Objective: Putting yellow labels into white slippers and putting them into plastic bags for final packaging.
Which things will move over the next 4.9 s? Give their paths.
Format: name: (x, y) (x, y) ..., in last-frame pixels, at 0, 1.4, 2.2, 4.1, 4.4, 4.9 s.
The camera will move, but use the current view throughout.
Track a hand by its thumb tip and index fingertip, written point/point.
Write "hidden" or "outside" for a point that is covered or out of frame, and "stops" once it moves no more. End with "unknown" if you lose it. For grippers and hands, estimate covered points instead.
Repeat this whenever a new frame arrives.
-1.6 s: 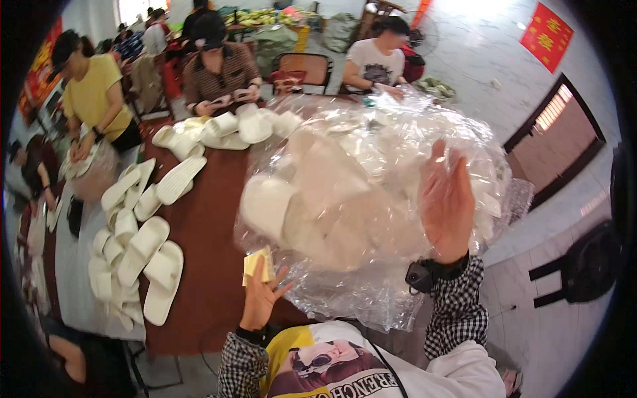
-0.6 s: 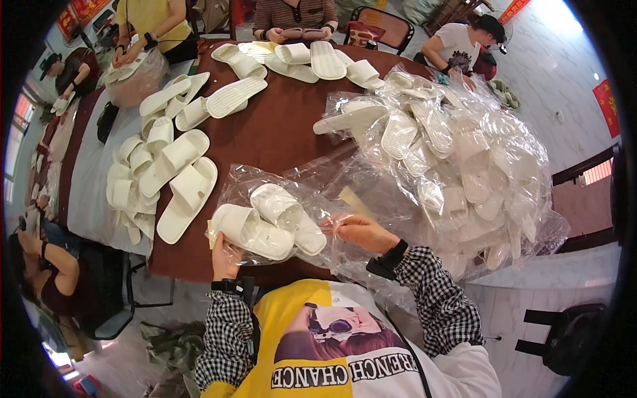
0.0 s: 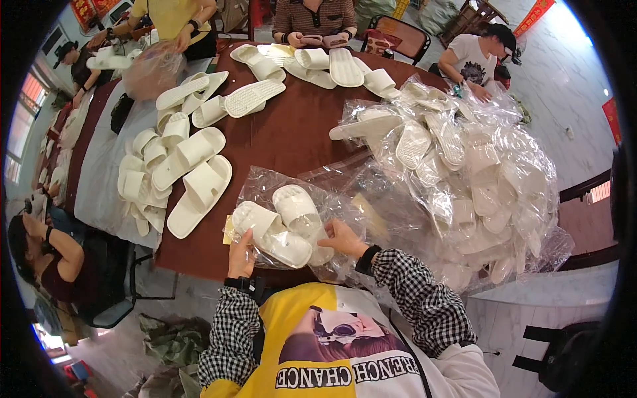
yellow label sheet: (230, 230) (182, 177) (369, 213) (406, 236) (406, 237) (394, 243)
white slipper: (271, 234) (302, 235) (328, 249) stops
white slipper: (303, 222) (331, 198) (316, 212) stops
clear plastic bag: (289, 217) (277, 197) (299, 153) (375, 221) (379, 223) (378, 216)
left hand: (250, 230)/(249, 223) (189, 182)/(193, 185) (333, 231)/(349, 203) (392, 276)/(415, 242) (387, 273)/(413, 241) (385, 272)/(404, 248)
right hand: (320, 240)/(328, 223) (346, 240)/(350, 205) (401, 207)/(380, 198) (445, 222)/(444, 209) (451, 236)/(447, 221) (454, 253)/(449, 238)

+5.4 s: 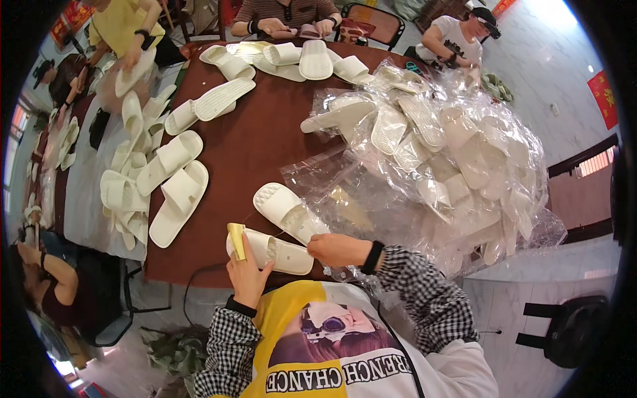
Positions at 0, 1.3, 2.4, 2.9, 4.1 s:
yellow label sheet: (237, 241) (238, 203) (255, 228) (277, 231) (276, 244)
white slipper: (271, 252) (267, 230) stops
white slipper: (291, 214) (300, 223) stops
left hand: (266, 262)/(243, 234) (260, 235)/(252, 203) (268, 245)/(268, 228) (292, 251)/(290, 230) (289, 254)/(288, 242)
right hand: (319, 257)/(314, 253) (330, 231)/(319, 215) (327, 223)/(315, 215) (308, 237)/(300, 224) (309, 247)/(303, 242)

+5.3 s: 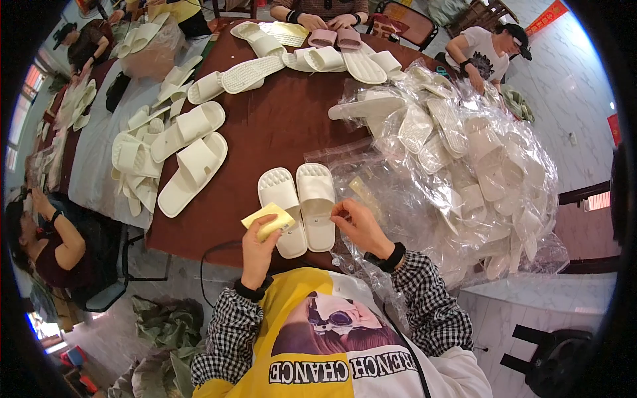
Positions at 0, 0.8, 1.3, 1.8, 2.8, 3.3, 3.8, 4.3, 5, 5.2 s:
yellow label sheet: (268, 220) (246, 220) (245, 223) (245, 222) (244, 223) (244, 224) (248, 218) (314, 216) (310, 216) (277, 212)
white slipper: (283, 212) (283, 212) (283, 212) (283, 212) (283, 212) (283, 212) (283, 212) (283, 212) (283, 212) (227, 201)
white slipper: (317, 207) (317, 207) (317, 207) (317, 207) (317, 207) (317, 207) (317, 207) (317, 207) (294, 202) (265, 196)
left hand: (281, 231)/(278, 218) (254, 226)/(251, 214) stops
right hand: (335, 219)/(337, 214) (320, 221)/(322, 218) (320, 221)/(323, 218) (319, 220)/(322, 217) (319, 218)/(322, 213) (318, 217)/(322, 212) (319, 218)/(323, 212) (340, 218)/(341, 205) (339, 227)/(331, 214) (338, 228)/(328, 211)

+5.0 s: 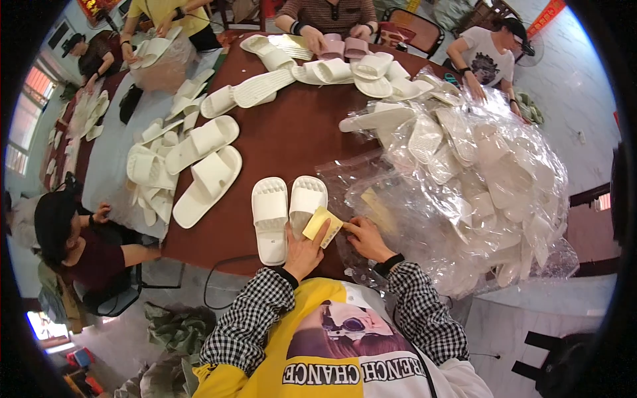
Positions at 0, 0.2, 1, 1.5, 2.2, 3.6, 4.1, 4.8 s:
yellow label sheet: (322, 227) (290, 223) (216, 178) (229, 172) (287, 198) (363, 206) (356, 206) (352, 209)
white slipper: (270, 220) (241, 213) (176, 173) stops
white slipper: (307, 214) (278, 208) (206, 166) stops
left hand: (318, 252)/(326, 220) (285, 241)/(296, 217) (206, 198)/(217, 169) (233, 191)/(226, 162) (294, 222)/(288, 189) (369, 235)/(366, 195) (365, 239)/(358, 196) (360, 242)/(357, 202)
right hand: (351, 238)/(343, 224) (350, 238)/(339, 221) (347, 239)/(338, 222) (367, 245)/(359, 231) (455, 178)/(454, 163) (482, 213)/(476, 207) (433, 231)/(427, 197) (437, 230)/(428, 214)

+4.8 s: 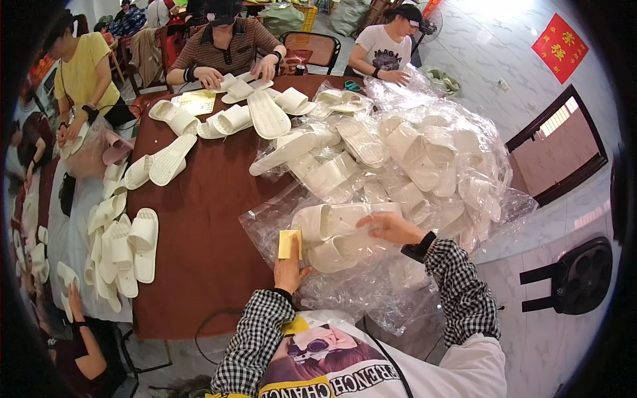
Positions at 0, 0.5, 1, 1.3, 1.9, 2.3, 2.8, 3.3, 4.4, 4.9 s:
yellow label sheet: (290, 244) (294, 243) (310, 229) (211, 272) (203, 274) (185, 254) (210, 262) (236, 271) (239, 283) (193, 290)
white slipper: (350, 250) (412, 218) (394, 214) (266, 248) (223, 291) (220, 269) stops
white slipper: (343, 219) (408, 183) (404, 131) (272, 203) (246, 253) stops
left hand: (309, 270)/(291, 236) (310, 269)/(294, 235) (325, 253)/(315, 225) (211, 270)/(216, 258) (223, 292)/(200, 265) (211, 266)/(187, 247) (223, 273)/(215, 258) (254, 285)/(247, 267) (256, 293)/(249, 279) (224, 292)/(190, 282)
right hand: (374, 235)/(360, 224) (444, 197)/(442, 188) (466, 195)/(471, 190) (312, 235)/(312, 226) (310, 265)/(291, 253) (327, 256)/(308, 242) (281, 281)/(260, 266) (262, 271)/(253, 262) (264, 281)/(261, 280) (252, 273)/(252, 269)

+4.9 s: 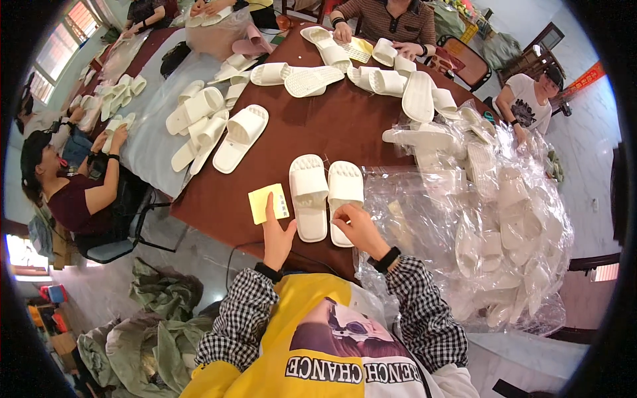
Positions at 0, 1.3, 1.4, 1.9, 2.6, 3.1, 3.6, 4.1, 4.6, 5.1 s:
yellow label sheet: (268, 203) (272, 209) (273, 209) (273, 209) (273, 208) (270, 209) (269, 208) (281, 209) (357, 213) (293, 191)
white slipper: (309, 198) (309, 198) (309, 198) (309, 198) (309, 198) (309, 198) (309, 198) (309, 198) (309, 198) (258, 164)
white slipper: (345, 202) (345, 202) (345, 202) (345, 202) (345, 202) (345, 202) (345, 202) (345, 202) (346, 198) (288, 173)
left hand: (295, 222)/(271, 194) (308, 232)/(272, 201) (309, 232)/(272, 201) unknown
right hand: (336, 221)/(337, 217) (316, 212)/(317, 210) (316, 212)/(317, 209) (316, 211)/(317, 208) (326, 229)/(315, 211) (323, 229)/(312, 211) (321, 230)/(312, 212) (363, 220)/(366, 205) (371, 218)/(370, 205) (370, 220)/(370, 205)

